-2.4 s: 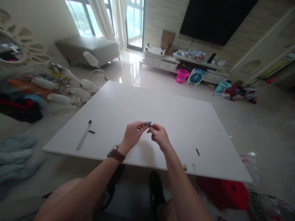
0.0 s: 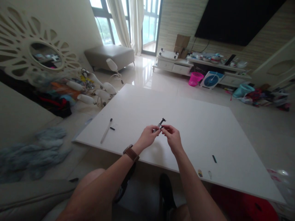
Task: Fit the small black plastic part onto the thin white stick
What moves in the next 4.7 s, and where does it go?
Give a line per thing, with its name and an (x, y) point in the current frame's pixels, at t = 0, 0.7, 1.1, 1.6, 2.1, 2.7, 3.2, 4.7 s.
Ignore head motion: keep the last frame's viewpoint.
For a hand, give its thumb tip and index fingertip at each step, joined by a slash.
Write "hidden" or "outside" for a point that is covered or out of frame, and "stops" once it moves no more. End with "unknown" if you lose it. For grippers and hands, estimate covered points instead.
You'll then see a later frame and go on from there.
black razor blade cartridge: (161, 128) (166, 129) (167, 129) (169, 130) (167, 129) (161, 123) (163, 127) (156, 115)
gray and black razor handle: (160, 125) (142, 127) (138, 128) (136, 133) stops
white toothbrush with dark bristles: (106, 131) (106, 131) (106, 131) (106, 131) (117, 124) (161, 121) (155, 128) (175, 118)
left hand: (162, 130)/(162, 133) (139, 134)/(143, 133) (134, 134)/(138, 134) (122, 128)/(122, 125) (117, 127)/(115, 124) (160, 122)/(161, 124) (163, 126)/(161, 124) (157, 116)/(154, 115)
right hand: (162, 129)/(161, 126) (168, 127)/(168, 127) (170, 127)/(169, 127) (171, 128)/(170, 127) (169, 127)/(169, 127) (163, 124)/(163, 124) (166, 131)/(164, 128) (171, 123)/(168, 129)

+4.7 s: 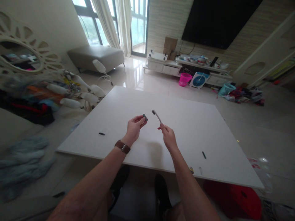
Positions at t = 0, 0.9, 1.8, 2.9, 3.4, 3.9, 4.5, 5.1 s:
white toothbrush with dark bristles: (159, 120) (157, 124) (156, 125) stops
right hand: (161, 123)/(159, 130) (160, 125)/(160, 133) (158, 126)/(158, 134) stops

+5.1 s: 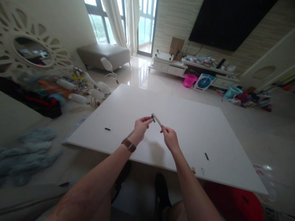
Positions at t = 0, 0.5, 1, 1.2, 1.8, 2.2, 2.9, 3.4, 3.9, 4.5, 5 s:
black razor blade cartridge: (153, 119) (150, 117) (153, 120) (152, 118) (149, 115) (149, 116) (149, 117) (148, 116) (151, 118) (149, 116) (148, 115)
left hand: (154, 119)/(152, 118) (152, 117)/(149, 116) (155, 120)/(153, 119) (153, 119)/(151, 118) (150, 116)/(147, 115) (151, 117)/(149, 116) (151, 117)/(148, 116) (150, 115)/(147, 115) (153, 118)/(150, 118) (150, 117)/(147, 116) (150, 116)/(147, 115)

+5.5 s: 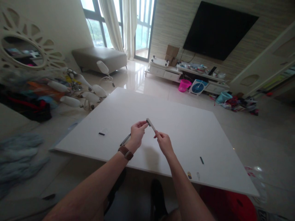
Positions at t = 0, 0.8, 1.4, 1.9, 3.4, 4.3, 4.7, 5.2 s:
white toothbrush with dark bristles: (153, 129) (151, 129) (155, 129) (155, 127) (157, 129) (156, 129) (159, 127) (158, 129)
left hand: (150, 123)/(147, 123) (145, 120)/(142, 120) (148, 122)/(146, 122) (147, 121)/(145, 120) (150, 123)/(147, 122) stops
right hand: (156, 130)/(154, 139) (155, 132)/(155, 140) (158, 132)/(158, 140) (159, 129)/(158, 137) (162, 131)/(164, 139) stops

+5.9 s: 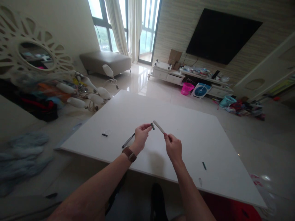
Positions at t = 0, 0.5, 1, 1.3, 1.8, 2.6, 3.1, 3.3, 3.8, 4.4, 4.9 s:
black razor blade cartridge: (153, 126) (150, 124) (156, 129) (151, 126) (157, 130) (151, 126) (148, 124) (152, 127) (150, 125) (153, 128) (160, 135)
white toothbrush with dark bristles: (162, 130) (159, 132) (162, 132) (160, 134) (162, 131) (161, 131) (159, 133) (162, 132) (161, 132) (166, 131) (170, 131)
left hand: (154, 126)/(152, 126) (152, 125)/(151, 125) (156, 128)/(154, 127) (154, 126)/(151, 125) (157, 129)/(155, 128) (151, 125)/(148, 124) (151, 125)/(148, 124) (152, 125)/(149, 125) (152, 126)/(149, 125) (155, 128)/(152, 127) (161, 135)/(159, 131)
right hand: (165, 134)/(165, 143) (163, 135)/(164, 144) (165, 135)/(165, 142) (164, 135)/(165, 144) (165, 135)/(166, 144) (164, 135)/(165, 143) (163, 136)/(165, 145) (165, 135)/(166, 144) (166, 135)/(167, 144) (169, 134)/(171, 142) (163, 137)/(163, 134)

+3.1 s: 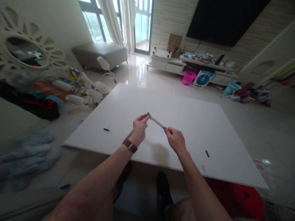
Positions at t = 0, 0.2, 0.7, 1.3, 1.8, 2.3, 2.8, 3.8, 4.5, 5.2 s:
black razor blade cartridge: (149, 115) (153, 118) (151, 117) (154, 120) (162, 126) (165, 127) (163, 129) (153, 122) (152, 120) (149, 117)
white toothbrush with dark bristles: (160, 125) (164, 123) (163, 124) (168, 122) (172, 122) (173, 120) (169, 121) (165, 122) (161, 126) (166, 123)
left hand: (152, 116)/(149, 116) (153, 117)/(150, 116) (153, 117)/(150, 117) (156, 119)/(153, 119) (162, 127)/(161, 123) (165, 129)/(165, 130) (164, 128)/(164, 131) (152, 123)/(153, 125) (152, 119)/(152, 122) (150, 119)/(151, 120)
right hand: (165, 127)/(167, 136) (167, 126)/(168, 135) (168, 126)/(170, 135) (172, 125)/(173, 133) (165, 128)/(165, 125) (165, 127)/(165, 128) (164, 128)/(162, 129) (168, 127)/(169, 132) (166, 128)/(167, 136) (168, 127)/(170, 134)

